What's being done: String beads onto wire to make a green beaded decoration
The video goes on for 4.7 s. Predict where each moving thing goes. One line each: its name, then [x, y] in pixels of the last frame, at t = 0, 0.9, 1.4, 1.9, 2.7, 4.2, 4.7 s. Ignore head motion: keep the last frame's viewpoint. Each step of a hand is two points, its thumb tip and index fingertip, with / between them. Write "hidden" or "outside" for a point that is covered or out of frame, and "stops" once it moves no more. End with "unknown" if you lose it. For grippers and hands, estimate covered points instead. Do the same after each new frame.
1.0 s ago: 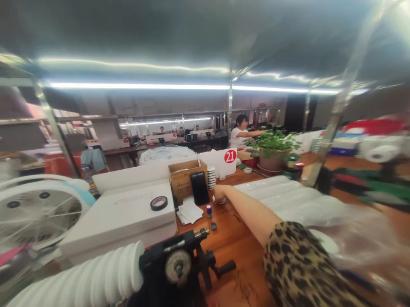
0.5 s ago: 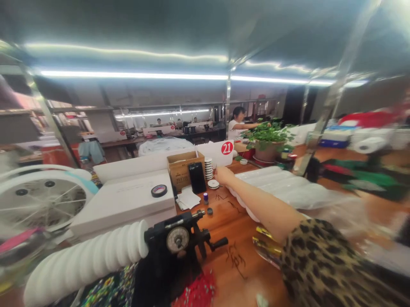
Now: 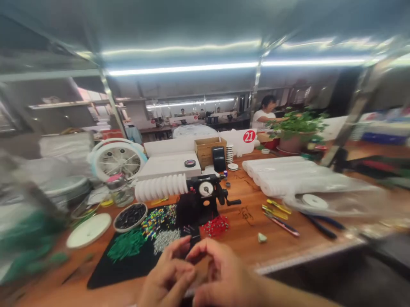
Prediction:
thin dark wire: hidden hidden hidden hidden [185, 299] [194, 301] [196, 301]
left hand: [193, 272]/[186, 279] [187, 220]/[184, 224] [184, 268]/[181, 276] outside outside outside outside
right hand: outside/[191, 264] [198, 278]/[201, 287] [193, 273]/[192, 282] unknown

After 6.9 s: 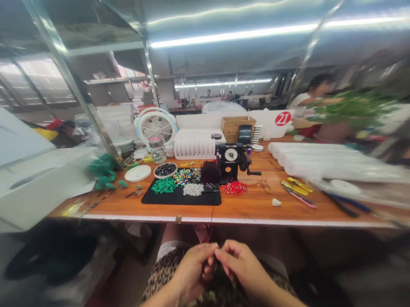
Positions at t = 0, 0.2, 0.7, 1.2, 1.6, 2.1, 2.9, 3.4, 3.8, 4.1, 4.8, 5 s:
thin dark wire: [212, 225] [212, 223] [212, 221] [212, 219] [212, 221] [215, 218] [264, 217] [267, 215] [270, 213] [272, 211] [241, 205] [239, 205]
small red bead: hidden hidden hidden hidden hidden hidden hidden [244, 180] hidden hidden hidden [219, 218]
left hand: [218, 244]/[210, 262] [218, 245]/[211, 262] [218, 243]/[209, 261] [217, 242]/[208, 262] [216, 242]/[208, 260] [221, 245]/[211, 263] [244, 182]/[243, 184] [243, 183]/[244, 186] [250, 189]/[251, 191] [251, 190]/[248, 193] [228, 219]/[220, 220] [226, 222]/[222, 220]
right hand: [215, 248]/[222, 264] [213, 244]/[220, 261] [212, 245]/[221, 259] [214, 252]/[222, 262] [211, 249]/[220, 262] [214, 237]/[217, 245] [252, 225]/[259, 239] [250, 232]/[257, 242] [249, 234]/[256, 246] [259, 219]/[264, 234] [224, 215]/[227, 226] [224, 214]/[227, 226]

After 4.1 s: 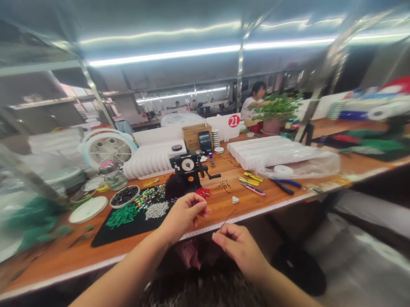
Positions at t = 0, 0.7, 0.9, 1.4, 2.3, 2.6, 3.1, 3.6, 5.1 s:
thin dark wire: [225, 221] [196, 224] [195, 223] [194, 228] [197, 227] [170, 235] [169, 234] [198, 225] hidden
left hand: [208, 203]/[206, 206] [182, 245]/[178, 247] [183, 248]/[183, 245] [179, 244]/[177, 251] [188, 247]/[189, 255] [170, 242]/[170, 245] [166, 244]/[166, 248] [193, 233]/[193, 237] [181, 219]/[183, 224]
right hand: [212, 234]/[221, 248] [179, 242]/[185, 252] [179, 241]/[185, 252] [182, 234]/[191, 246] [182, 236]/[189, 253] [201, 231]/[204, 219] [211, 233]/[209, 229] [192, 262]/[189, 272] [190, 221]/[187, 226]

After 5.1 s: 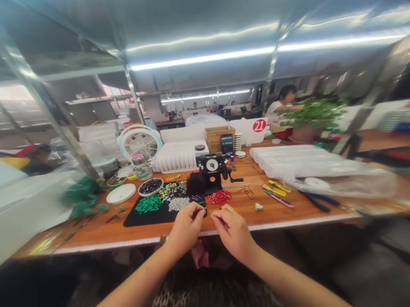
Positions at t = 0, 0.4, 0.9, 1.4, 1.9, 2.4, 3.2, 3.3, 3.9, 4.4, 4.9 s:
left hand: [204, 211]/[207, 217] [205, 211]/[212, 215] [204, 203]/[204, 207] [202, 210]/[204, 214] [199, 205]/[199, 209] [198, 209]/[201, 211] [195, 207]/[192, 214] [195, 207]/[192, 214] [196, 212]/[201, 215] [194, 205]/[192, 209] [194, 208]/[196, 211]
right hand: [214, 215]/[210, 220] [211, 200]/[206, 206] [210, 192]/[209, 194] [207, 209]/[200, 214] [203, 193]/[204, 194] [201, 205]/[196, 211] [200, 215]/[198, 217] [197, 216]/[199, 218] [199, 194]/[196, 200] [198, 212]/[196, 218] [198, 207]/[193, 213]

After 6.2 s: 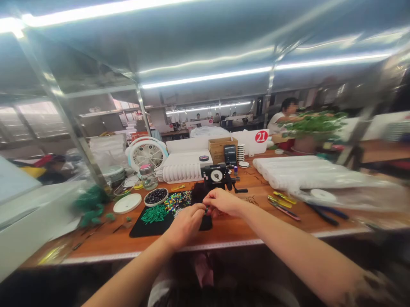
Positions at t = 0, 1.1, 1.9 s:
left hand: [200, 215]/[207, 215] [210, 216]/[206, 210] [207, 213]/[204, 212]
right hand: [204, 203]/[205, 209] [209, 212]/[206, 216] [209, 213]/[206, 218]

